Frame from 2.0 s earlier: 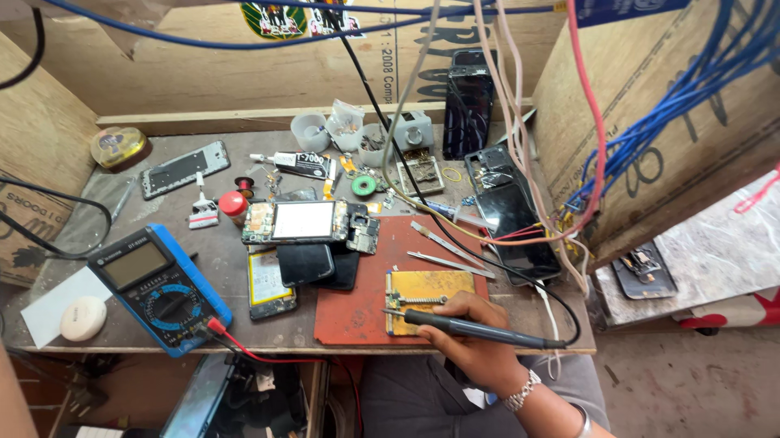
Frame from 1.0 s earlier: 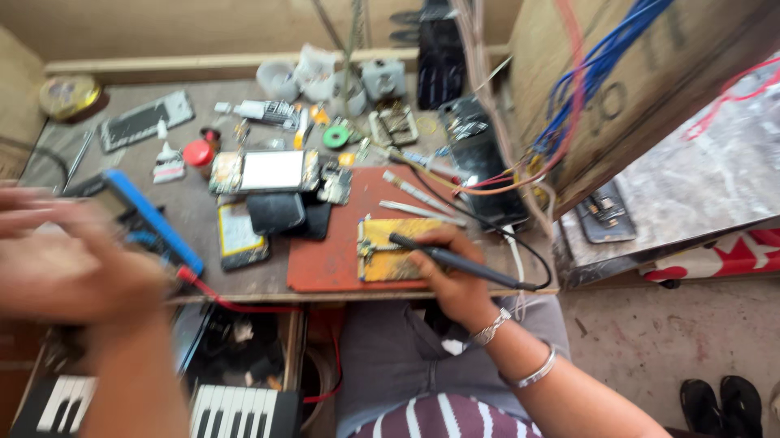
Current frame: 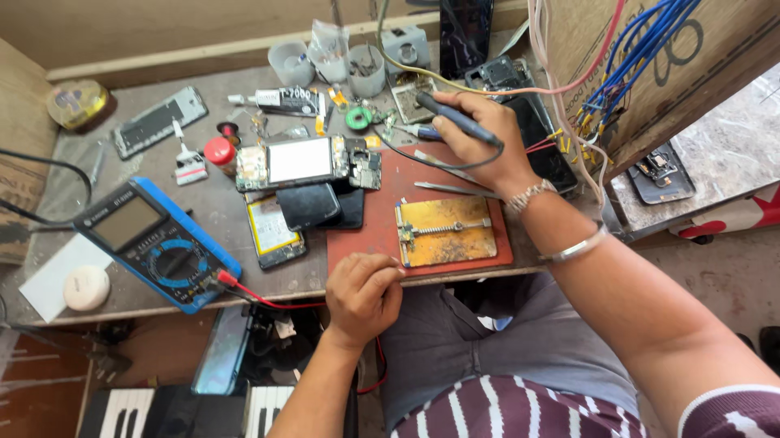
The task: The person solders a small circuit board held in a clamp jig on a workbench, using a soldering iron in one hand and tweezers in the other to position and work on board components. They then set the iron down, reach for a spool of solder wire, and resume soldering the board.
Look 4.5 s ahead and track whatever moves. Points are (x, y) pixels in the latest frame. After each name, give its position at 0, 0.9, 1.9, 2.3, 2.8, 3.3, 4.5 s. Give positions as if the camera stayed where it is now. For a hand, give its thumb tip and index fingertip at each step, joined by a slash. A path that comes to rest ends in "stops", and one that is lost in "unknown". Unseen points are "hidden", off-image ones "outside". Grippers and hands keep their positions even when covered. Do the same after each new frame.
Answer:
dark grey soldering iron: (453, 117) (441, 101) (448, 98) stops
right hand: (440, 121)/(440, 97) (439, 103)/(421, 86) (434, 100)/(433, 91) (432, 99)/(433, 89) (436, 94)/(439, 88) (436, 89)/(439, 83) (431, 88)/(442, 84)

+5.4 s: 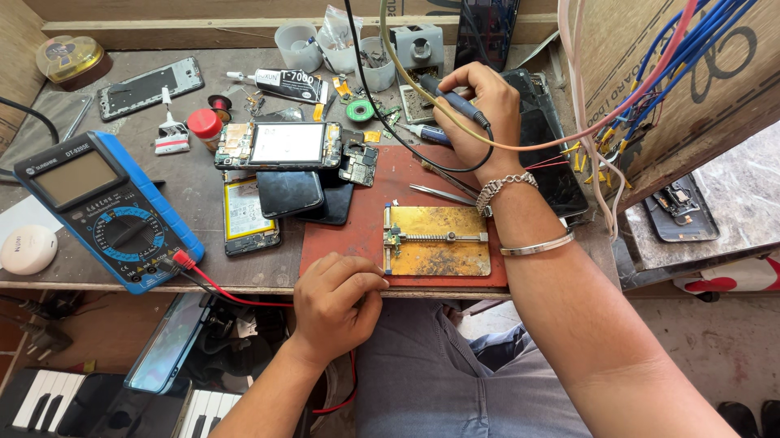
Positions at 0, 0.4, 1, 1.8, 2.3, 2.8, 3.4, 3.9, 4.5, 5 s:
dark grey soldering iron: (452, 100) (453, 99) (455, 97) (479, 77) (471, 69) (485, 69) (489, 67) (483, 73) stops
right hand: (438, 98)/(446, 88) (437, 97)/(447, 88) (440, 92)/(451, 87) (484, 63)/(487, 67) (459, 72)/(481, 54) (491, 67)/(505, 58) (502, 64)/(501, 58) (502, 70)/(495, 67) stops

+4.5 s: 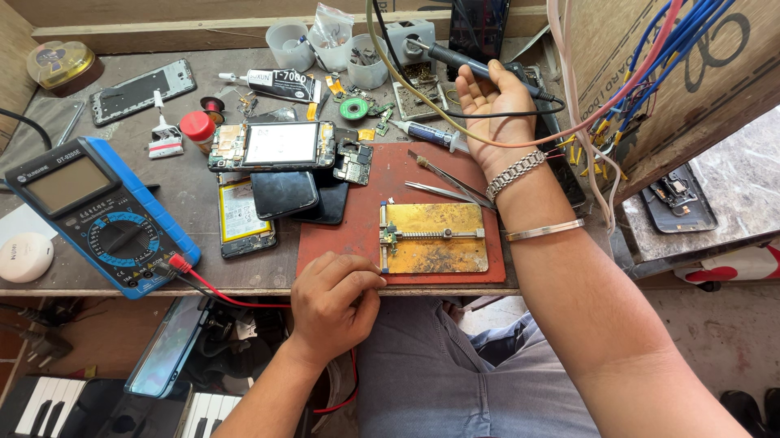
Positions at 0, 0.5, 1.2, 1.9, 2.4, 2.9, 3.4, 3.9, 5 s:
dark grey soldering iron: (478, 68) (477, 67) (482, 62) (481, 54) (464, 55) (474, 52) (480, 52) (476, 58) (482, 59)
right hand: (497, 62)/(489, 64) (496, 63)/(488, 62) (497, 59)/(494, 55) (482, 50)/(485, 42) (459, 60)/(468, 42) (469, 53)/(480, 37) (476, 53)/(492, 37) (472, 56)/(489, 37) (477, 55)/(488, 44)

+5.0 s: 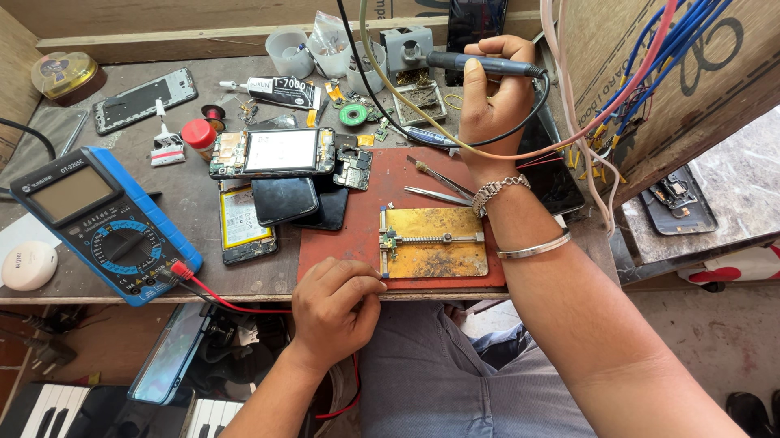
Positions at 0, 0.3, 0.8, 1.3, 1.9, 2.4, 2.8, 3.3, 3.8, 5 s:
right hand: (474, 60)/(485, 49) (474, 60)/(485, 50) (473, 60)/(485, 50) (472, 61)/(481, 52) (470, 62)/(478, 54) (470, 60)/(480, 55) (468, 61)/(478, 55) (472, 55)/(482, 51) (475, 50)/(491, 45) (452, 69)/(474, 50)

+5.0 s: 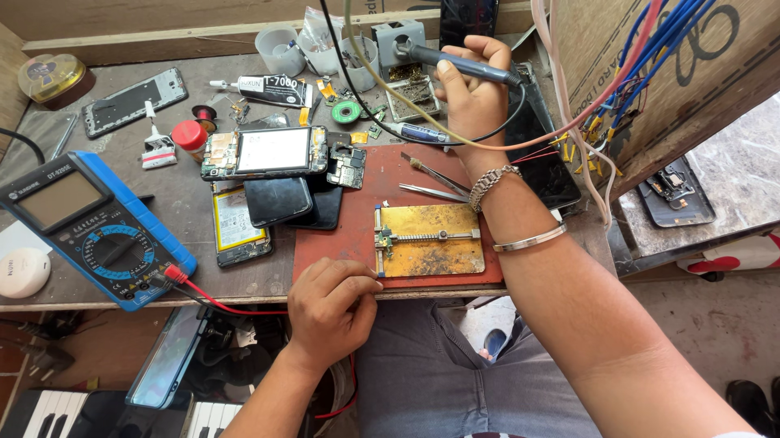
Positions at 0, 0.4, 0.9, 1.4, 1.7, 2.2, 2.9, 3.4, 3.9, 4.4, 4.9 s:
dark grey soldering iron: (461, 64) (459, 64) (465, 52) (454, 62) (449, 65) (448, 66) (443, 49) (436, 45) (436, 45) (438, 46) (442, 49)
right hand: (446, 63)/(468, 43) (446, 66)/(469, 45) (446, 55)/(461, 44) (434, 63)/(444, 49) (433, 67)/(437, 51) (432, 66)/(438, 53) (439, 54)/(445, 37) (434, 52)/(434, 29) (433, 53)/(435, 27) (434, 56)/(437, 29) (432, 54)/(440, 38)

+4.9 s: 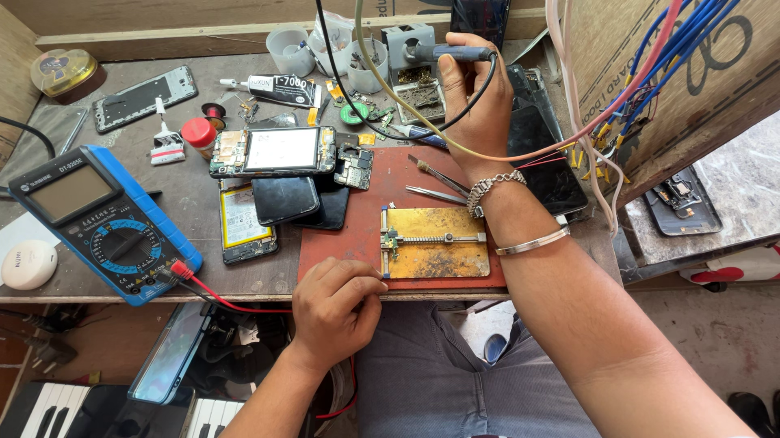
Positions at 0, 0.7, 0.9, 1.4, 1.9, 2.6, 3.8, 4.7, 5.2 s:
dark grey soldering iron: (451, 54) (452, 52) (454, 52) (451, 53) (453, 49) (461, 86) (451, 127) (494, 193) (507, 214)
right hand: (442, 58)/(450, 42) (450, 56)/(455, 39) (449, 56)/(453, 38) (447, 58)/(451, 40) (448, 54)/(453, 34) (455, 80)/(452, 80) (462, 118)/(431, 107) (480, 191)/(472, 173) (476, 202)/(469, 187)

